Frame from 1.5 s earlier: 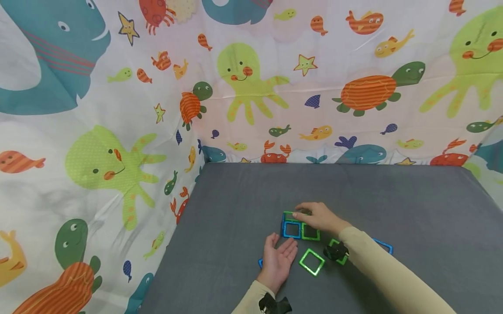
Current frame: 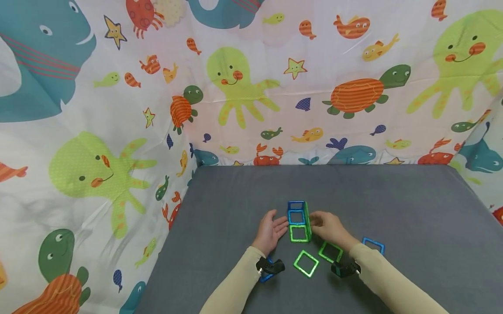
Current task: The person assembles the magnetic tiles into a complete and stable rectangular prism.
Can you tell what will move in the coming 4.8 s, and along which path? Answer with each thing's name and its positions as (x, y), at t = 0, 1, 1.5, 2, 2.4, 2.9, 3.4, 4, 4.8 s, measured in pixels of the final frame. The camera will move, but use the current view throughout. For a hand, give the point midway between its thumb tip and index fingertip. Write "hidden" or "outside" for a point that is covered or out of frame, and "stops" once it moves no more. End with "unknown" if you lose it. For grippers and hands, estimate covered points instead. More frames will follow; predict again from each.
green square magnetic tile: (306, 263) (306, 263) (306, 263) (306, 263) (306, 263) (313, 265) (312, 269) (312, 275) (319, 268)
left hand: (277, 210) (282, 214) (284, 214) (299, 236) (314, 272) (316, 273) (315, 272) (316, 275) (327, 267)

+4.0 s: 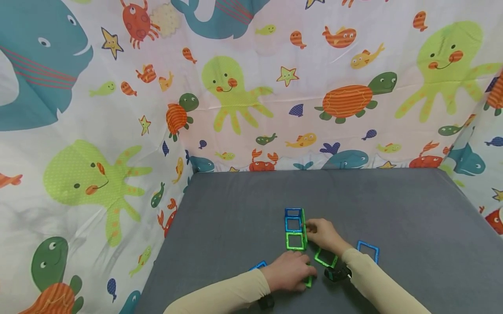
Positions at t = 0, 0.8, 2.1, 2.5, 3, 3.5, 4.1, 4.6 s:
green square magnetic tile: (308, 278) (314, 271) (279, 213) (280, 217) (281, 219) stops
left hand: (312, 279) (322, 269) (283, 212) (285, 217) (286, 219) (287, 218) (287, 218) (288, 214)

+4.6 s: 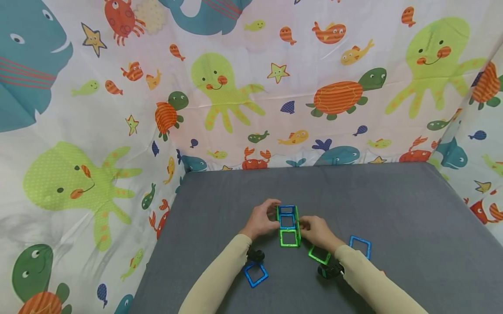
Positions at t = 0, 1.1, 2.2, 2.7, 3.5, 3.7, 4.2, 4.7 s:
blue square magnetic tile: (255, 274) (255, 274) (255, 274) (255, 274) (261, 274) (262, 273) (262, 266) (261, 236)
left hand: (281, 212) (283, 203) (276, 203) (267, 255) (264, 272) (264, 272) (265, 267) (264, 237)

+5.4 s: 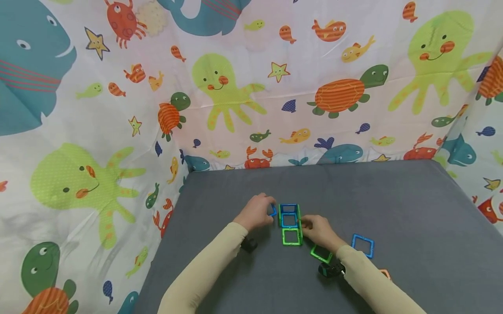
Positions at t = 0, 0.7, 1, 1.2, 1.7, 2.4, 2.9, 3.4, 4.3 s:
blue square magnetic tile: (273, 211) (289, 210) (293, 213) (294, 213) (295, 214) (295, 214) (295, 214) (293, 214) (290, 211)
left hand: (275, 211) (292, 206) (297, 211) (298, 212) (299, 213) (299, 213) (299, 213) (300, 212) (286, 197)

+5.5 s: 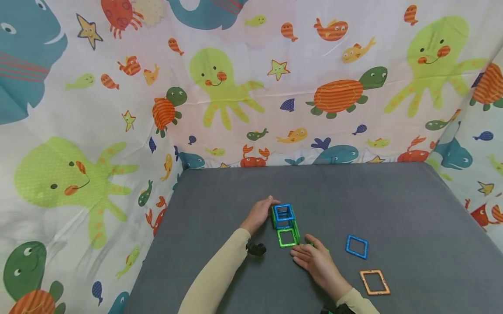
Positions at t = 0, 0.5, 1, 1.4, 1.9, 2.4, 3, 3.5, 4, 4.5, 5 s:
green and blue magnetic tile assembly: (286, 225) (285, 225) (283, 226) (283, 226) (283, 228) (282, 228) (282, 228) (282, 228) stops
green square magnetic tile: (274, 218) (271, 224) (271, 230) (274, 236) stops
blue square magnetic tile: (284, 212) (279, 213) (275, 217) (274, 222) stops
left hand: (278, 199) (270, 205) (266, 216) (268, 228) (270, 234) (271, 238) (271, 238) (271, 238) (264, 225) (263, 219) (265, 220)
right hand: (305, 239) (310, 233) (312, 225) (312, 220) (310, 219) (308, 220) (308, 220) (306, 220) (288, 218) (282, 218) (282, 218)

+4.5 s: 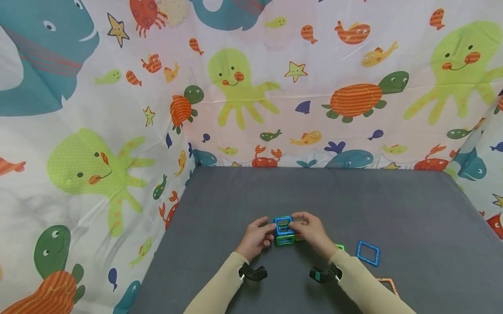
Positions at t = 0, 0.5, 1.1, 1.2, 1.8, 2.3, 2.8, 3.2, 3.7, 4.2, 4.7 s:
left hand: (273, 220) (276, 221) (277, 221) (277, 221) (278, 220) (278, 219) (275, 218) (282, 223) stops
right hand: (292, 219) (292, 220) (293, 221) (293, 221) (292, 221) (292, 221) (302, 219) (339, 220) (365, 243) (364, 255) (363, 254)

